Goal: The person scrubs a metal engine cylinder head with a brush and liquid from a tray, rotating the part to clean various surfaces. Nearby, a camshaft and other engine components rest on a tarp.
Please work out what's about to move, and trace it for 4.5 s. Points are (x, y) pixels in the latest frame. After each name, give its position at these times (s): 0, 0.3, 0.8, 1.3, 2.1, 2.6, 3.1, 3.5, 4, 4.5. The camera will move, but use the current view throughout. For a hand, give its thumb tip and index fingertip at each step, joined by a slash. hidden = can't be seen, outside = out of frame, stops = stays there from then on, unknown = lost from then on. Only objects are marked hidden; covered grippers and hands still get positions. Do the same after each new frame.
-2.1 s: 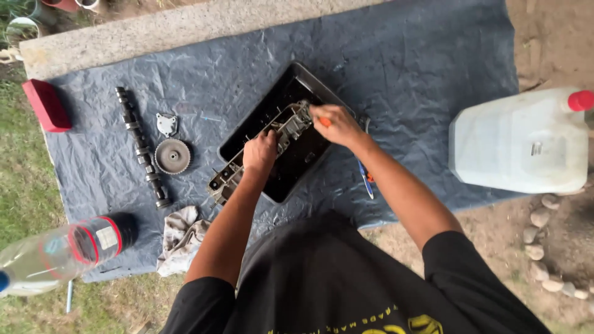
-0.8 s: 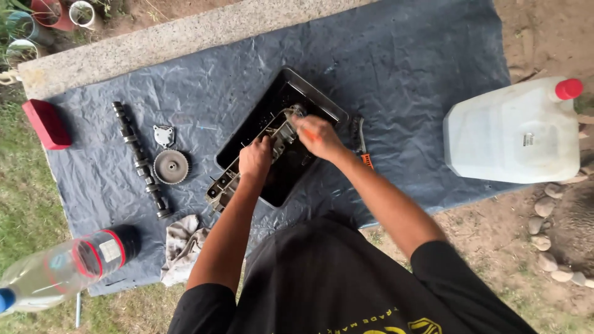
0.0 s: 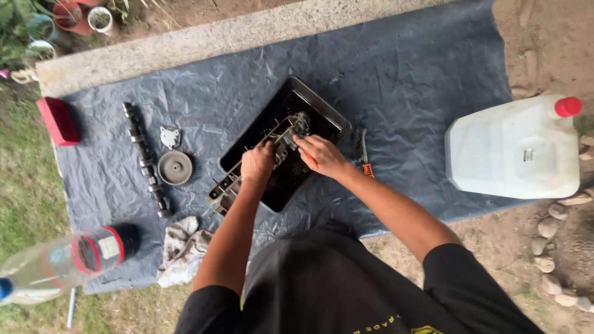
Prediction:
paintbrush with orange handle: (303, 151) (302, 147) (302, 138) (308, 148) (318, 127) (317, 142) (319, 141) (300, 158) (320, 137) (322, 137)
right hand: (299, 150)/(294, 141) (298, 146)/(293, 141) (295, 139)/(288, 130) (301, 146)/(298, 143) (311, 123)/(308, 122) (306, 137)/(306, 135) (314, 137)/(314, 135) (296, 159)/(295, 161) (314, 133)/(316, 130) (315, 135)/(313, 132)

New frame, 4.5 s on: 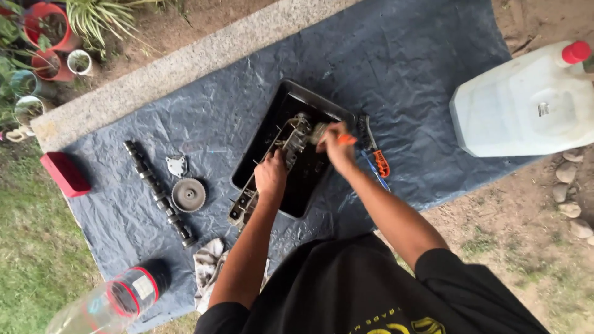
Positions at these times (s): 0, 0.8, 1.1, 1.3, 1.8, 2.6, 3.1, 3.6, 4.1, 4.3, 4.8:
paintbrush with orange handle: (332, 136) (322, 148) (321, 143) (325, 142) (318, 151) (328, 142) (330, 142) (330, 138) (313, 144) (311, 153) (327, 133)
right hand: (324, 136)/(322, 133) (314, 143)/(315, 142) (312, 141)/(313, 135) (316, 138)/(318, 135) (306, 146)/(308, 144) (316, 141)/(316, 145) (316, 142)/(316, 137) (318, 136)/(317, 135) (305, 144)/(305, 139) (310, 151)/(309, 153) (321, 131)/(323, 129)

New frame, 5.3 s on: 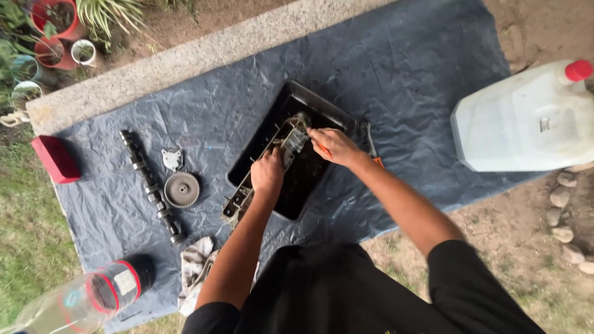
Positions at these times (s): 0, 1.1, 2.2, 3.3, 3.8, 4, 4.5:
paintbrush with orange handle: (316, 143) (322, 127) (322, 136) (324, 131) (325, 140) (333, 129) (321, 122)
right hand: (311, 139)/(310, 136) (312, 130)/(312, 128) (316, 137)/(313, 136) (313, 135)/(313, 137) (314, 139)/(314, 137) (328, 123)/(326, 120) (314, 118)/(312, 117)

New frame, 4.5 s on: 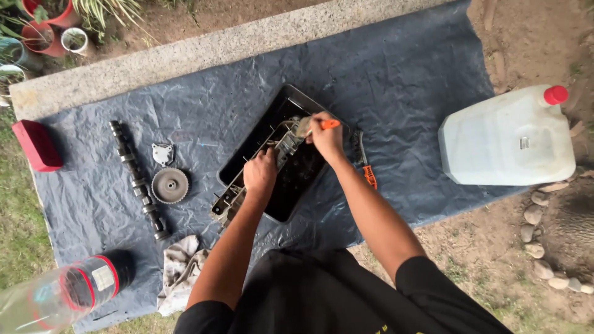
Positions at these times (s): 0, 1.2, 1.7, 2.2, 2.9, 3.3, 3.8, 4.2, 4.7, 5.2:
metal engine cylinder head: (259, 170) (249, 173) (250, 164) (250, 166) (251, 163) stops
paintbrush with orange handle: (316, 126) (321, 154) (312, 141) (306, 154) (305, 132) (308, 124) (310, 133) (317, 123) (318, 144) (282, 180)
left hand: (274, 156)/(271, 157) (255, 143)/(253, 148) (277, 174)/(252, 136) (279, 173)/(254, 136) (284, 171)/(257, 135) (281, 172)/(256, 135) (283, 170)/(256, 134) (283, 169)/(257, 133) (279, 150)/(259, 134) (258, 150)/(253, 144)
right hand: (310, 122)/(308, 121) (318, 147)/(319, 143) (303, 136)/(304, 134) (297, 150)/(299, 147) (297, 127)/(296, 125) (301, 119)/(300, 122) (302, 130)/(301, 125) (311, 118)/(309, 120) (313, 136)/(312, 136) (278, 179)/(280, 182)

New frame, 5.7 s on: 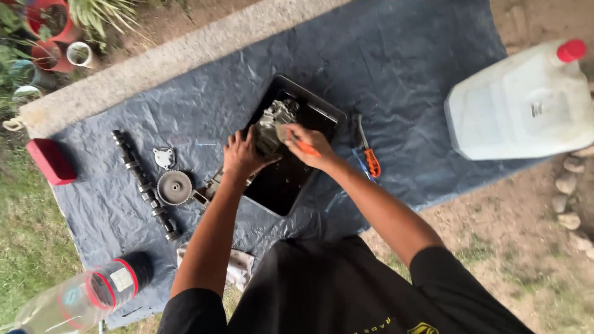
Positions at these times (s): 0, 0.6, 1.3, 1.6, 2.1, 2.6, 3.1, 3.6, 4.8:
metal engine cylinder head: (249, 156) (249, 160) (244, 164) (248, 162) (247, 159) (247, 161) (253, 163) (258, 170) (244, 163)
paintbrush with orange handle: (296, 141) (313, 153) (306, 102) (312, 104) (321, 115) (314, 112) (315, 98) (321, 111) (305, 98)
left hand: (281, 159)/(252, 126) (276, 167)/(252, 129) (278, 161)/(250, 134) (282, 164)/(256, 132) (281, 159)/(255, 129) (282, 161)/(255, 133) (288, 165)/(263, 132) (290, 173)/(271, 138) (269, 154)/(255, 138)
right hand: (287, 141)/(283, 126) (305, 149)/(305, 140) (301, 106)/(296, 105) (303, 102)/(299, 98) (312, 110)/(308, 110) (306, 107)/(303, 105) (309, 105)/(310, 109) (313, 112)/(316, 113) (294, 97)/(290, 94)

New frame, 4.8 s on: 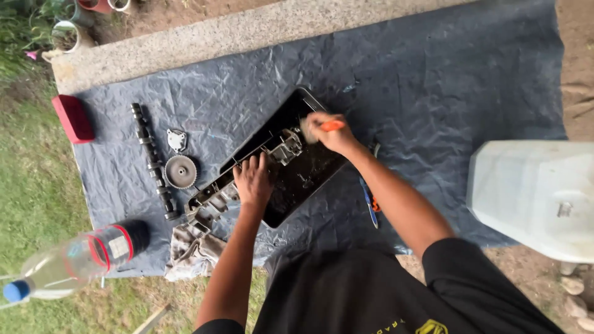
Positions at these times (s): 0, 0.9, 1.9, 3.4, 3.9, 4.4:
paintbrush with orange handle: (321, 128) (303, 126) (314, 133) (310, 130) (319, 138) (325, 157)
right hand: (310, 125)/(307, 121) (296, 131)/(298, 133) (304, 132)/(304, 133) (300, 124)/(301, 124) (310, 137)/(308, 134) (318, 154)/(319, 153)

